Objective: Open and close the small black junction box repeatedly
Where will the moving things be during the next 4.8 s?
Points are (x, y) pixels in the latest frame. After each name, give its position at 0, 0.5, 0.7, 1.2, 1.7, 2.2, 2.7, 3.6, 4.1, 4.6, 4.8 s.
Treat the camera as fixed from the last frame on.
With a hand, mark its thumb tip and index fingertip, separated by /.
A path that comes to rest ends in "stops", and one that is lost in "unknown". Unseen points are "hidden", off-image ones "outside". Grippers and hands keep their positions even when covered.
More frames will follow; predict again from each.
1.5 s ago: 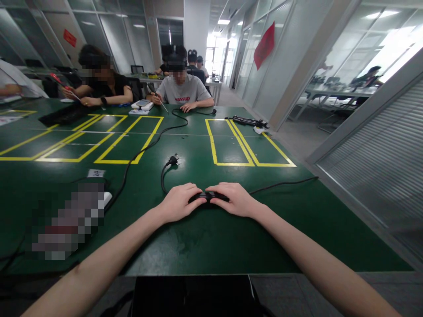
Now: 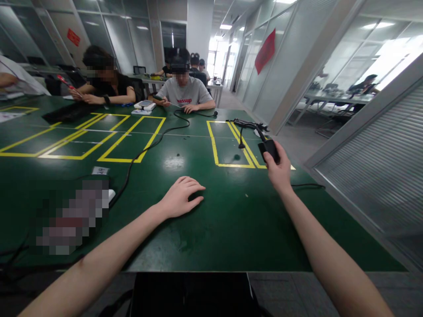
small black junction box with power cord: (268, 152) (269, 164) (269, 164) (272, 166) (272, 166) (267, 167) (209, 204) (209, 197) (207, 193) (207, 192) (208, 200)
black junction box lid: (268, 151) (268, 163) (269, 163) (266, 167) hidden hidden hidden (204, 182) stops
left hand: (203, 198)/(206, 191) (201, 194)/(205, 194) (201, 196)/(205, 195) (201, 198)/(206, 195) (201, 199)/(205, 196) (201, 200)/(204, 197) (209, 210)/(209, 201) (202, 196)/(205, 193) (198, 190)/(203, 191) (198, 187)/(202, 188) (199, 199)/(199, 200)
right hand: (264, 153)/(267, 142) (263, 167)/(268, 159) (265, 168)/(269, 160) (277, 164)/(277, 162) (264, 167)/(268, 165) (260, 169)/(264, 166) (208, 212)/(201, 201) (208, 203)/(206, 192) (207, 199)/(206, 188) (217, 190)/(216, 192) (217, 197)/(214, 197)

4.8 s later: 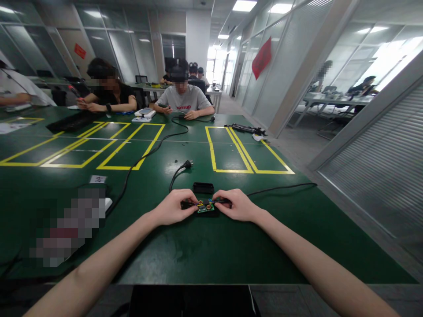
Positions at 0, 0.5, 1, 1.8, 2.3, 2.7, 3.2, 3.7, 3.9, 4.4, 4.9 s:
black junction box lid: (204, 188) (204, 188) (204, 188) (204, 188) (204, 188) (203, 190) (204, 193) (205, 198) (205, 201) (205, 200) (208, 203)
left hand: (197, 206)/(196, 208) (199, 217)/(195, 211) (199, 211)/(196, 208) (196, 201)/(194, 207) (195, 197)/(197, 198) (193, 193)/(194, 189) (194, 194)/(194, 189) (194, 201)/(199, 196) (196, 202)/(198, 199) (200, 203)/(200, 199) (208, 212)/(192, 209)
right hand: (215, 204)/(212, 204) (218, 209)/(215, 211) (216, 207)/(214, 208) (217, 205)/(219, 209) (213, 191)/(211, 185) (212, 194)/(209, 190) (212, 196)/(208, 190) (214, 204)/(209, 196) (213, 206)/(210, 199) (209, 208)/(208, 204) (210, 214)/(207, 204)

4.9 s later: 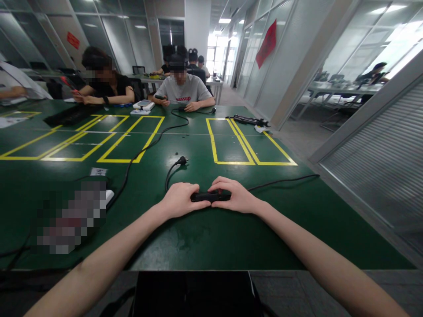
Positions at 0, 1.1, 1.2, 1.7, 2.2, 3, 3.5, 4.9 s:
small black junction box with power cord: (209, 196) (208, 200) (208, 201) (209, 201) (210, 199) (212, 202) (243, 157) (269, 160)
black junction box lid: (209, 195) (208, 197) (208, 198) (209, 199) (210, 196) (212, 200) (242, 156) (262, 162)
left hand: (209, 203)/(193, 200) (211, 209)/(197, 202) (211, 209)/(198, 203) (208, 206)/(213, 190) (203, 203)/(210, 190) (211, 209)/(206, 199) (200, 192)/(208, 184) (203, 199)/(208, 196)
right hand: (211, 205)/(208, 195) (209, 205)/(215, 202) (209, 206)/(215, 202) (210, 196)/(222, 203) (211, 196)/(212, 193) (215, 205)/(212, 198) (246, 154)/(251, 161) (270, 158)/(269, 156)

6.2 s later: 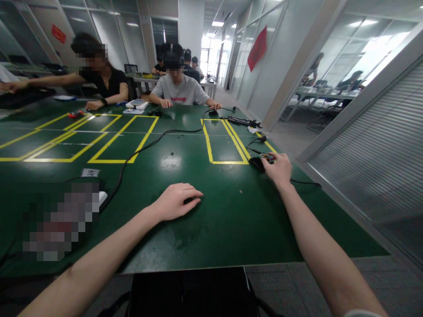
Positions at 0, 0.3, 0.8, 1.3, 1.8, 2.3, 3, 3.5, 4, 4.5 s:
small black junction box with power cord: (266, 159) (262, 163) (219, 183) (204, 200) (202, 196) stops
black junction box lid: (256, 164) (254, 163) (213, 189) (206, 186) (199, 182) stops
left hand: (199, 200)/(203, 199) (199, 200)/(203, 200) (200, 199)/(207, 193) (203, 202)/(202, 198) (197, 195)/(197, 192) (194, 193)/(199, 193) (195, 193)/(194, 195) stops
right hand: (261, 159)/(265, 155) (256, 165)/(261, 161) (217, 187)/(213, 180) (203, 210)/(200, 196) (202, 206)/(201, 189) (199, 200)/(199, 190) (212, 195)/(212, 198) (211, 195)/(209, 195) (210, 194)/(213, 195) (211, 197)/(216, 198)

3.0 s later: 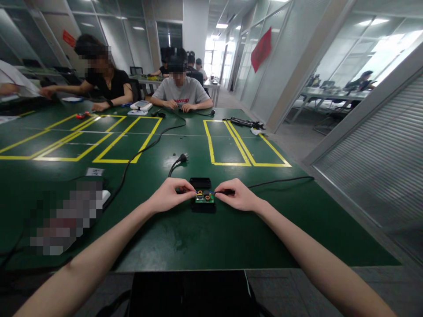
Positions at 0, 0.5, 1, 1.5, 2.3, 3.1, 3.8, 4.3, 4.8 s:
left hand: (197, 194)/(196, 196) (195, 193)/(195, 196) (196, 194)/(195, 197) (195, 194)/(194, 198) (191, 191)/(190, 196) (192, 190)/(191, 180) (194, 190)/(192, 177) (192, 191)/(191, 185) (195, 198)/(189, 192)
right hand: (214, 197)/(214, 200) (213, 196)/(211, 197) (212, 195)/(215, 196) (213, 198)/(218, 200) (209, 200)/(212, 197) (210, 188)/(207, 180) (211, 185)/(210, 177) (211, 186)/(210, 182) (207, 193)/(204, 190)

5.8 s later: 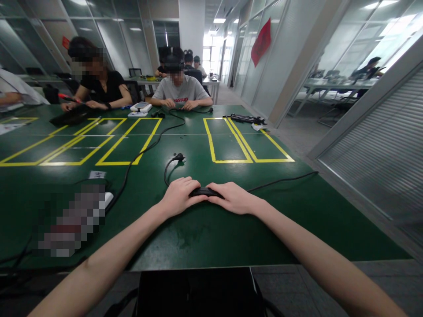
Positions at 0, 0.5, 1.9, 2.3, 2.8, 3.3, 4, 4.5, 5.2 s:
small black junction box with power cord: (205, 193) (210, 193) (259, 151) (275, 154) (275, 156) (270, 160) (272, 160) (269, 160) (230, 176)
black junction box lid: (205, 191) (210, 191) (258, 150) (275, 152) (275, 154) (264, 162) hidden hidden hidden
left hand: (207, 195)/(199, 192) (202, 198)/(210, 184) (199, 194)/(206, 180) (200, 197)/(205, 190) (200, 197)/(204, 192) (200, 198)/(204, 193) (200, 198)/(204, 193) (200, 198)/(204, 194) (201, 197)/(205, 188)
right hand: (206, 199)/(206, 196) (210, 181)/(218, 199) (257, 148)/(255, 146) (270, 155)/(277, 150) (269, 157)/(278, 151) (276, 155)/(276, 156) (261, 159)/(269, 160) (260, 159)/(267, 160) (225, 181)/(225, 176)

